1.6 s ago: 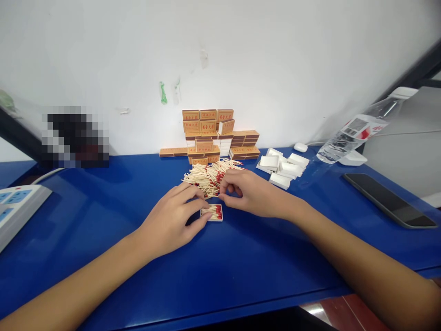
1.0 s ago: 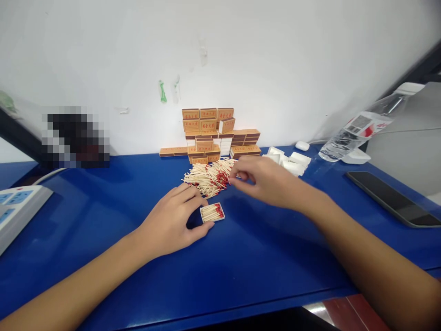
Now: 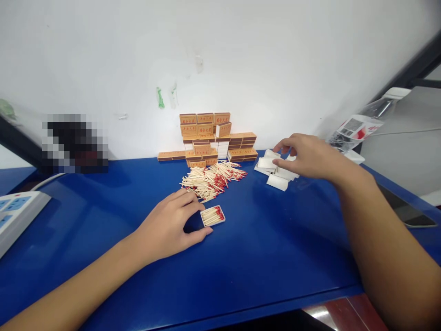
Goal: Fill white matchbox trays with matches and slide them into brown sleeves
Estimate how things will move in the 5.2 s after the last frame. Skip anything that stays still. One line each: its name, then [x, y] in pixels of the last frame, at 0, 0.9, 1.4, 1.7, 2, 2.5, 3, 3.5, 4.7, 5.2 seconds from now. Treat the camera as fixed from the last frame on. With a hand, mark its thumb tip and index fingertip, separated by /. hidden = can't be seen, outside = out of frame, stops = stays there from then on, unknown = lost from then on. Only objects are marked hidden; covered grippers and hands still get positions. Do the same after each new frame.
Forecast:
right hand: [274, 160]/[273, 154] [262, 164]/[261, 156] [247, 165]/[247, 170] [238, 160]/[238, 164] [236, 162]/[236, 168] [242, 169]/[242, 171] [213, 209]/[218, 209] [220, 215]/[220, 217] [242, 164]/[241, 168] [240, 167]/[240, 171]

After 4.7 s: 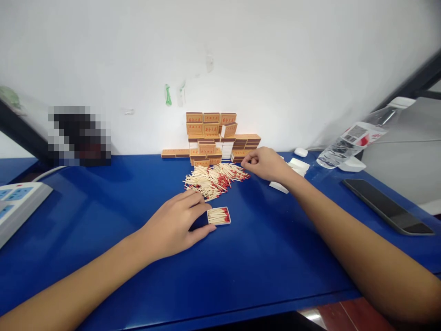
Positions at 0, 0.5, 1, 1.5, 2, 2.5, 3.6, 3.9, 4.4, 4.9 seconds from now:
brown matchbox sleeve: [239, 154] [239, 154] [239, 154] [239, 154] [239, 154] [239, 154] [239, 155] [240, 158] [241, 155] [210, 202]
left hand: [215, 226]/[214, 214] [214, 227]/[214, 214] [215, 226]/[214, 213] [215, 226]/[214, 213] [213, 221]/[211, 210] [213, 222]/[209, 211] [213, 223]/[213, 209] [214, 224]/[214, 208] [217, 229]/[223, 211] [213, 212]/[215, 192]
right hand: [246, 165]/[245, 169] [243, 168]/[243, 171] [254, 172]/[253, 174] [246, 168]/[248, 170] [229, 180]/[234, 185] [221, 211]/[225, 214] [239, 164]/[239, 155] [239, 164]/[241, 155] [238, 166]/[240, 152] [214, 218]/[210, 192]

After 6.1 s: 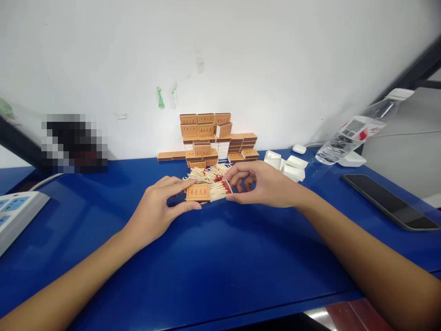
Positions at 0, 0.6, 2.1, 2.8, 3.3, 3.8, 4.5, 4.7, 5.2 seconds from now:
brown matchbox sleeve: [198, 192] [196, 188] [176, 169] [178, 160] stops
white matchbox tray: [277, 185] [277, 185] [277, 185] [277, 185] [277, 185] [279, 184] [221, 216] stops
left hand: [200, 207]/[198, 180] [198, 201]/[192, 177] [179, 178]/[175, 165] [180, 165]/[176, 154] [180, 182]/[181, 179] [193, 200]/[197, 195] [213, 231]/[209, 203] [213, 228]/[209, 203] [210, 225]/[209, 204]
right hand: [229, 200]/[226, 186] [227, 196]/[227, 182] [221, 185]/[221, 176] [241, 168]/[241, 172] [263, 154]/[261, 157] [276, 187]/[283, 185] [240, 168]/[242, 170] [238, 172]/[242, 174] [241, 178]/[245, 181]

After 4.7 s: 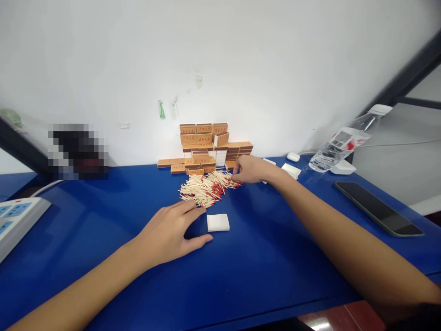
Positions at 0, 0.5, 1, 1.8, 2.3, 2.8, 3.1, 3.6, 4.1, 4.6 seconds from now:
small bunch of red-tipped matches: hidden [234, 184] [242, 173] [220, 221] [218, 222] [215, 225] [215, 224] [217, 230] [217, 229] [219, 226]
left hand: [210, 234]/[207, 209] [208, 232]/[207, 211] [208, 232]/[207, 211] [211, 237]/[210, 207] [212, 236]/[214, 221] [211, 232]/[211, 215] [210, 232]/[209, 220] [211, 233]/[210, 221] [209, 232]/[209, 218] [214, 240]/[204, 226]
right hand: [235, 179]/[239, 181] [237, 185]/[242, 188] [246, 180]/[247, 182] [226, 223]/[228, 221] [221, 223]/[224, 228] [215, 220]/[218, 223] [217, 221]/[219, 225] [221, 229]/[222, 234] [255, 191]/[248, 189] [248, 195]/[250, 192]

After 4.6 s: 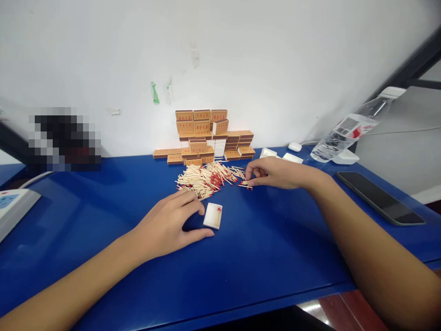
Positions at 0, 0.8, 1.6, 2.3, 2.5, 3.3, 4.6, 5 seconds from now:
red-tipped match: hidden hidden hidden hidden [254, 183] [255, 185] [220, 209] [218, 196]
left hand: [212, 231]/[202, 217] [211, 230]/[204, 215] [206, 234]/[215, 214] [208, 229]/[208, 218] [208, 229]/[208, 216] [208, 229]/[209, 217] [198, 222]/[199, 214] [200, 223]/[200, 213]
right hand: [247, 185]/[250, 183] [252, 187]/[255, 190] [224, 217]/[229, 215] [214, 216]/[223, 215] [252, 174]/[256, 178] [257, 187]/[255, 186] [224, 213]/[230, 217] [225, 197]/[228, 199]

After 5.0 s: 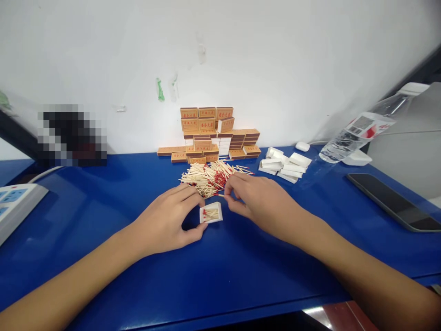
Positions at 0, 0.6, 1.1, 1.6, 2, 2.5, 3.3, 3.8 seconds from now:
left hand: [203, 222]/[204, 212] [205, 218]/[213, 201] [206, 217]/[214, 198] [205, 218]/[213, 198] [206, 219]/[215, 199] [207, 220]/[215, 199] [201, 222]/[219, 199] [209, 222]/[218, 201]
right hand: [229, 196]/[232, 198] [215, 209]/[219, 214] [217, 211]/[221, 214] [212, 213]/[214, 214] [212, 215]/[212, 215] [215, 211]/[221, 214] [250, 186]/[258, 186] [224, 207]/[230, 211]

